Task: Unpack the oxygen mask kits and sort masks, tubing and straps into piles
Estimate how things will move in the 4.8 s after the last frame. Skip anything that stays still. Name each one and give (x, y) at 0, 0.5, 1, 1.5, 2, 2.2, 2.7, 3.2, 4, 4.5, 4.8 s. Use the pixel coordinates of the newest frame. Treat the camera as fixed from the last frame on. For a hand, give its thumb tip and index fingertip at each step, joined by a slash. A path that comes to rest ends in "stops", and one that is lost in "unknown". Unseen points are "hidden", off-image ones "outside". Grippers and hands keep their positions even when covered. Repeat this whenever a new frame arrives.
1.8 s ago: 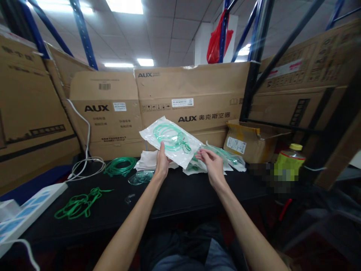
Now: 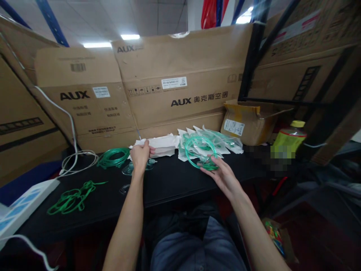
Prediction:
coiled green tubing: (199, 150) (202, 151) (203, 151) (200, 154) (189, 161) (183, 172) (179, 175) (179, 173) (178, 176) (182, 176) (182, 176)
clear green oxygen mask: (208, 163) (210, 164) (210, 164) (209, 164) (201, 168) (193, 173) (192, 172) (189, 169) (189, 173) (197, 173) (203, 173)
green elastic strap: (210, 166) (211, 167) (212, 167) (211, 167) (204, 171) (197, 175) (198, 171) (194, 174) hidden hidden hidden
left hand: (148, 139)/(154, 149) (171, 147)/(170, 140) (162, 130)/(154, 133) (168, 143)/(153, 142) (168, 133)/(167, 133) (184, 172)/(183, 166) (184, 177)/(184, 176) (180, 172)/(183, 171) (175, 176)/(180, 181) (180, 178)/(185, 179) (178, 179)/(183, 181)
right hand: (212, 158)/(211, 157) (214, 158)/(213, 156) (216, 158)/(211, 155) (213, 159)/(209, 157) (202, 160)/(198, 161) (191, 161)/(189, 168) (191, 159)/(192, 157) (181, 172)/(184, 173) (185, 176)/(187, 176) unknown

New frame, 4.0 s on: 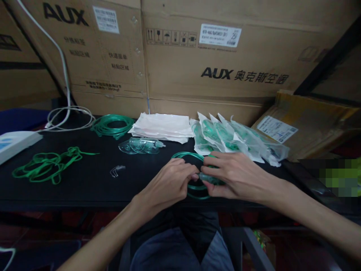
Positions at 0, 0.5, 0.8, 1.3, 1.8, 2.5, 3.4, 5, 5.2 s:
coiled green tubing: (192, 175) (196, 178) (196, 178) (205, 181) (231, 199) (224, 212) (221, 208) hidden hidden
clear green oxygen mask: (211, 178) (227, 185) (240, 190) (253, 215) (244, 163) (236, 181) (237, 187) (218, 172) (199, 166)
green elastic strap: hidden hidden hidden (262, 231) (254, 182) (257, 204) (250, 208) (217, 187) (197, 176)
left hand: (188, 175)/(193, 184) (195, 180)/(201, 183) (191, 179)/(198, 183) (196, 182)/(199, 178) (195, 196)/(199, 188) (203, 194)/(200, 192) (182, 165)/(184, 165) (129, 102)/(129, 99) (199, 160)/(195, 159)

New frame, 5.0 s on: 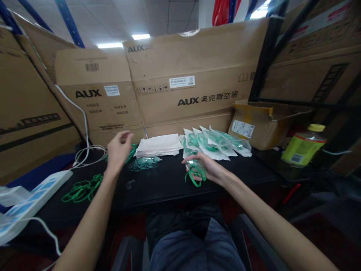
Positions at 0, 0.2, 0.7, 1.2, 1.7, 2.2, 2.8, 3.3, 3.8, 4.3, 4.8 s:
clear green oxygen mask: (195, 166) (183, 166) (184, 168) (183, 170) (186, 170) (192, 167) (186, 167) (187, 167) (187, 163) stops
green elastic strap: (196, 176) (183, 173) (184, 176) (181, 177) (181, 178) (184, 173) (179, 175) (183, 181) (180, 177) stops
left hand: (133, 135)/(133, 134) (180, 161)/(180, 162) (179, 166)/(177, 167) (178, 167)/(179, 169) (179, 166)/(178, 173) (180, 172)/(177, 181) (176, 163)/(176, 170) (181, 170)/(178, 179) (181, 166)/(180, 172) (183, 170)/(183, 177) (180, 176)/(180, 181)
right hand: (191, 155)/(184, 162) (183, 159)/(177, 157) (184, 159)/(181, 160) (178, 166)/(177, 162) (180, 168)/(178, 164) (188, 161)/(187, 158) (184, 164)/(182, 158) (186, 163)/(182, 158) (186, 168)/(184, 154) (182, 171)/(182, 154) (186, 171)/(186, 154)

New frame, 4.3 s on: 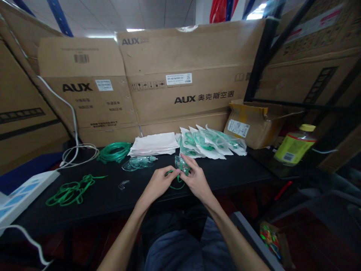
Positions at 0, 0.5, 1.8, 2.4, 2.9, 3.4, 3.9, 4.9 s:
clear green oxygen mask: (182, 164) (185, 164) (186, 162) (184, 160) (179, 167) (176, 164) (176, 169) (179, 172)
green elastic strap: (177, 180) (176, 179) (172, 178) (73, 172) (93, 179) (90, 181) stops
left hand: (179, 170)/(179, 178) (177, 177)/(176, 182) (171, 166)/(166, 179) (39, 146)/(37, 161) (94, 165)/(81, 169) (179, 172)/(179, 171) (170, 166)/(174, 172) (173, 170)/(170, 168)
right hand: (179, 171)/(178, 154) (182, 171)/(183, 154) (183, 169)/(185, 154) (179, 168)/(184, 154) (175, 175)/(177, 158) (177, 180)/(174, 157) (175, 170)/(174, 165) (177, 170)/(174, 164)

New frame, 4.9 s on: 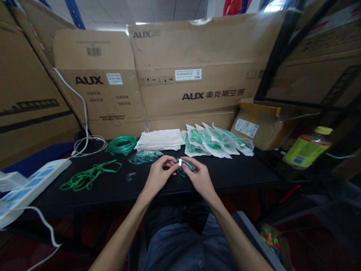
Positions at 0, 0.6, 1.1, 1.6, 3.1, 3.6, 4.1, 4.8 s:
clear green oxygen mask: (185, 167) (185, 168) (186, 170) (185, 173) (181, 171) (181, 171) (171, 151) (154, 154)
small metal nose clip: (180, 162) (181, 161) (182, 163) (178, 167) (134, 177) (130, 177) hidden hidden
left hand: (180, 164)/(176, 162) (181, 165)/(182, 166) (182, 166)/(181, 165) (179, 171)/(181, 165) (137, 179)/(136, 170) (138, 173)/(138, 170) (146, 155)/(147, 148) (148, 153)/(149, 150)
right hand: (183, 165)/(181, 159) (184, 163)/(180, 159) (185, 164)/(181, 162) (183, 165)/(183, 167) (178, 172)/(178, 169) (178, 171)/(178, 168) (166, 155)/(167, 148) (155, 158)/(153, 151)

